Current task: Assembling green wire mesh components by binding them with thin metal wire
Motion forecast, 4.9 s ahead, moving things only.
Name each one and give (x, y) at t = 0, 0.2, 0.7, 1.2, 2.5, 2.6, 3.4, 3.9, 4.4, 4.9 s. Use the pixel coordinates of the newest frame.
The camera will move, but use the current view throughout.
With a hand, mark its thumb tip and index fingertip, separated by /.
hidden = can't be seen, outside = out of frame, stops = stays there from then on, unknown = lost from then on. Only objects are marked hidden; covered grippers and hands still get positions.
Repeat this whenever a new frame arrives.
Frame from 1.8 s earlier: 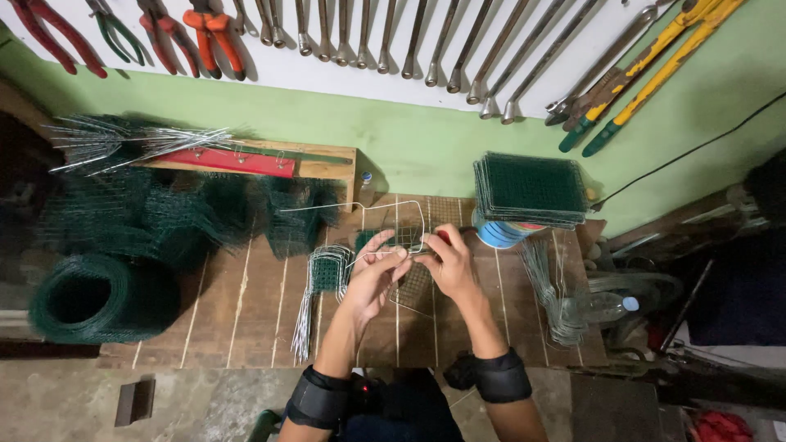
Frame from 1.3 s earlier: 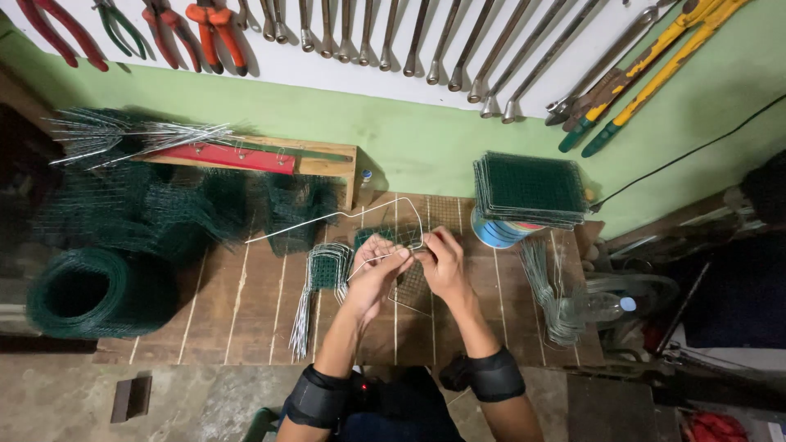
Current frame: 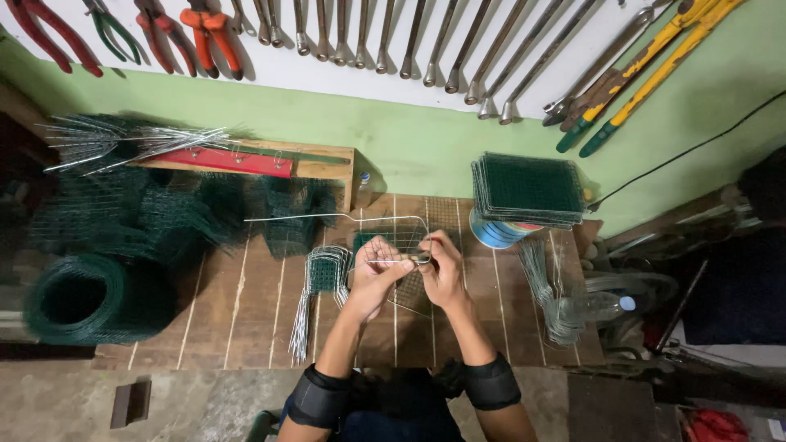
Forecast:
U-shaped metal wire frame with green mesh piece: (391, 236) (389, 241) (387, 243) (388, 249) (399, 235) (401, 231) (441, 254) (410, 229) (420, 216) (415, 220)
small red-handled pliers: (434, 255) (434, 258) (428, 262) (422, 269) (443, 260) (442, 261) (484, 244) (481, 247) (479, 250) (475, 255)
left hand: (408, 263)/(391, 257) (408, 265)/(389, 261) (410, 265)/(392, 260) (408, 262)/(393, 262) (412, 259)/(400, 250) (412, 261)/(402, 249) (418, 274)/(417, 234) (396, 221)/(387, 218) (444, 242)/(442, 220) (438, 243)/(434, 222)
right hand: (419, 264)/(421, 246) (419, 264)/(423, 249) (420, 265)/(422, 260) (419, 262)/(413, 258) (426, 253)/(422, 259) (425, 255)/(426, 265) (466, 233)/(465, 227) (469, 234)/(460, 237) (463, 239)/(467, 231) (462, 244)/(471, 241)

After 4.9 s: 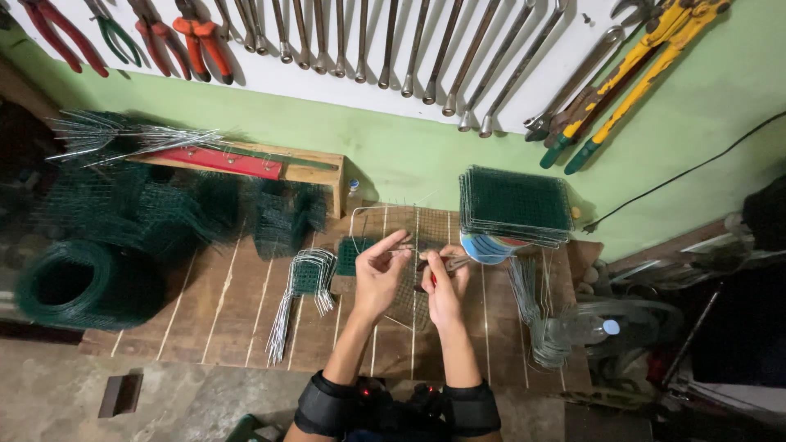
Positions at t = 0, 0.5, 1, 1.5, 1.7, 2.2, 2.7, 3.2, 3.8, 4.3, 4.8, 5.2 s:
small red-handled pliers: (446, 268) (446, 266) (449, 271) (457, 271) (457, 271) (450, 266) (448, 267) (451, 265) (445, 258) (420, 267) (415, 268) (415, 272)
right hand: (434, 256)/(443, 253) (427, 265)/(442, 257) (430, 263)/(440, 261) (441, 260)/(451, 259) (441, 261)/(452, 259) (431, 265)/(451, 252) (427, 263)/(445, 256) (429, 261)/(447, 256) (432, 255)/(441, 245) (420, 263)/(410, 252) (417, 260)/(404, 254) (419, 260)/(404, 265)

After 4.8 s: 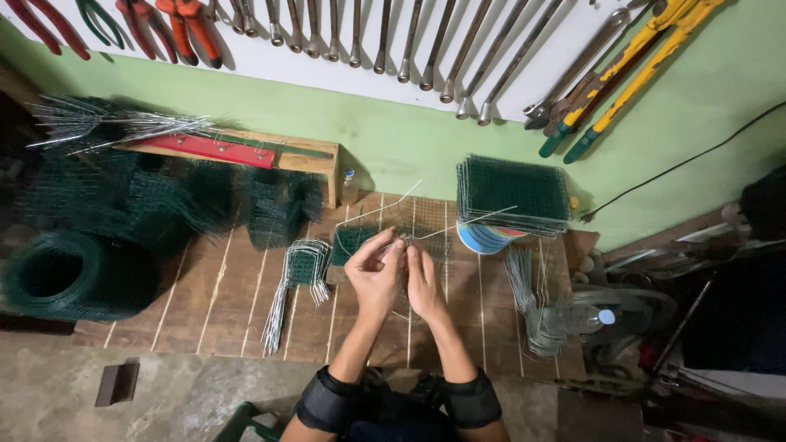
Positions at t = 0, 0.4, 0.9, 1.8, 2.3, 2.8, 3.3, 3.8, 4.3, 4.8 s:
U-shaped metal wire frame with green mesh piece: (378, 226) (381, 227) (380, 224) (386, 233) (374, 224) (384, 230) (398, 239) (400, 225) (414, 229) (400, 228)
small red-handled pliers: (411, 258) (411, 262) (414, 258) (412, 271) (420, 255) (420, 260) (420, 274) (453, 248) (462, 240) (450, 243)
left hand: (399, 245)/(393, 231) (401, 246)/(396, 233) (403, 246)/(397, 231) (399, 248)/(397, 236) (394, 246)/(387, 229) (407, 250)/(402, 236) (408, 252)/(408, 245) (417, 251)/(414, 232) (424, 255)/(423, 234) (418, 254)/(412, 235)
right hand: (413, 250)/(400, 244) (415, 250)/(400, 255) (417, 248)/(399, 245) (416, 247)/(404, 267) (417, 248)/(414, 248) (421, 251)/(405, 250) (425, 250)/(411, 271) (431, 251)/(441, 234) (437, 256)/(446, 236) (429, 253)/(434, 236)

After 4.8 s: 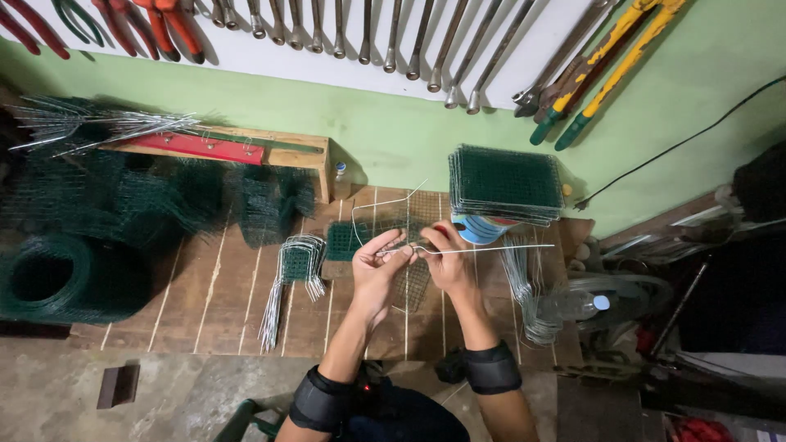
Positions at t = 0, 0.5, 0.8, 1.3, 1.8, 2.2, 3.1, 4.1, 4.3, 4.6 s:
U-shaped metal wire frame with green mesh piece: (388, 225) (383, 227) (376, 233) (374, 222) (386, 227) (384, 228) (375, 223) stops
small red-handled pliers: (438, 238) (427, 248) (418, 256) (416, 252) (438, 238) (439, 240) (419, 255) (413, 263) (412, 262) (407, 262)
left hand: (407, 250)/(401, 231) (402, 251)/(398, 234) (397, 252)/(394, 240) (392, 250)/(387, 230) (398, 255)/(398, 233) (399, 256)/(398, 236) (395, 250)/(387, 227) (373, 255)/(364, 219) (375, 253)/(365, 219) (370, 245)/(361, 220)
right hand: (417, 248)/(423, 231) (417, 248)/(421, 234) (415, 251)/(413, 251) (408, 250)/(409, 241) (416, 260)/(417, 238) (414, 260)/(420, 240) (410, 257)/(415, 243) (410, 245)/(401, 245) (409, 245)/(398, 242) (404, 245)/(395, 241)

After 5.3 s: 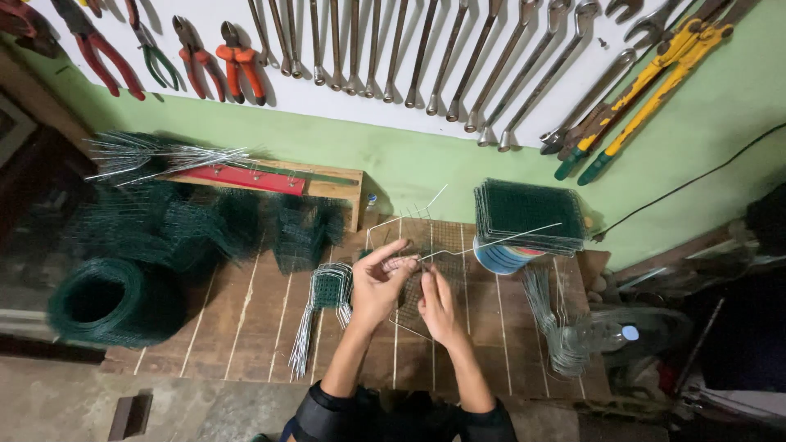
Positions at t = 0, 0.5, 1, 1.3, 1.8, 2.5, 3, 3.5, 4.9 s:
U-shaped metal wire frame with green mesh piece: (404, 237) (400, 236) (405, 238) (407, 235) (407, 236) (421, 248) (421, 247) (413, 250) (431, 253)
small red-handled pliers: (430, 279) (425, 278) (426, 276) (425, 275) (434, 272) (454, 260) (453, 259) (441, 277) (456, 267)
left hand: (411, 265)/(407, 241) (408, 263)/(401, 238) (412, 264)/(405, 241) (413, 263)/(406, 243) (413, 268)/(407, 243) (420, 279)/(419, 251) (421, 278)/(418, 250) (420, 274)/(417, 259) (421, 278)/(424, 250)
right hand: (427, 276)/(419, 267) (423, 275)/(415, 273) (426, 272)/(428, 262) (426, 270)/(413, 274) (427, 270)/(430, 258) (430, 278)/(440, 256) (429, 274)/(439, 257) (427, 271)/(431, 267) (430, 282)/(445, 267)

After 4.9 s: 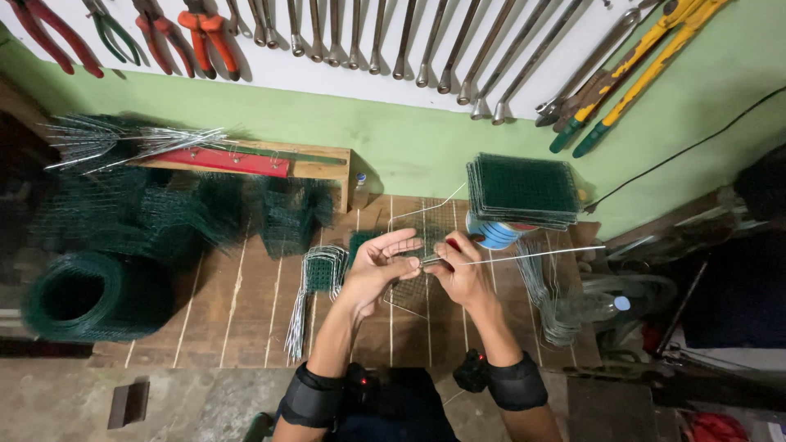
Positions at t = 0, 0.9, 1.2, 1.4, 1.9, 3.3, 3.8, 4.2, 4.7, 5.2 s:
U-shaped metal wire frame with green mesh piece: (421, 236) (396, 228) (395, 233) (396, 236) (391, 241) (405, 247) (434, 235) stops
small red-handled pliers: (448, 249) (434, 266) (429, 266) (425, 268) (415, 269) (453, 232) (465, 256) (478, 254) (473, 256) (481, 252)
left hand: (412, 262)/(414, 232) (410, 255)/(400, 234) (409, 256)/(397, 238) (405, 257)/(398, 243) (398, 257)/(392, 242) (385, 248)/(379, 243) (420, 257)/(401, 234) (430, 267)/(426, 243) (430, 258)/(419, 253) (424, 266)/(429, 244)
right hand: (422, 265)/(436, 249) (423, 261)/(424, 253) (420, 259)/(422, 255) (416, 261)/(416, 259) (411, 262)/(402, 258) (434, 230)/(434, 222) (451, 253)/(449, 258) (463, 249)/(461, 256) (459, 248)/(456, 261) (462, 248)/(465, 260)

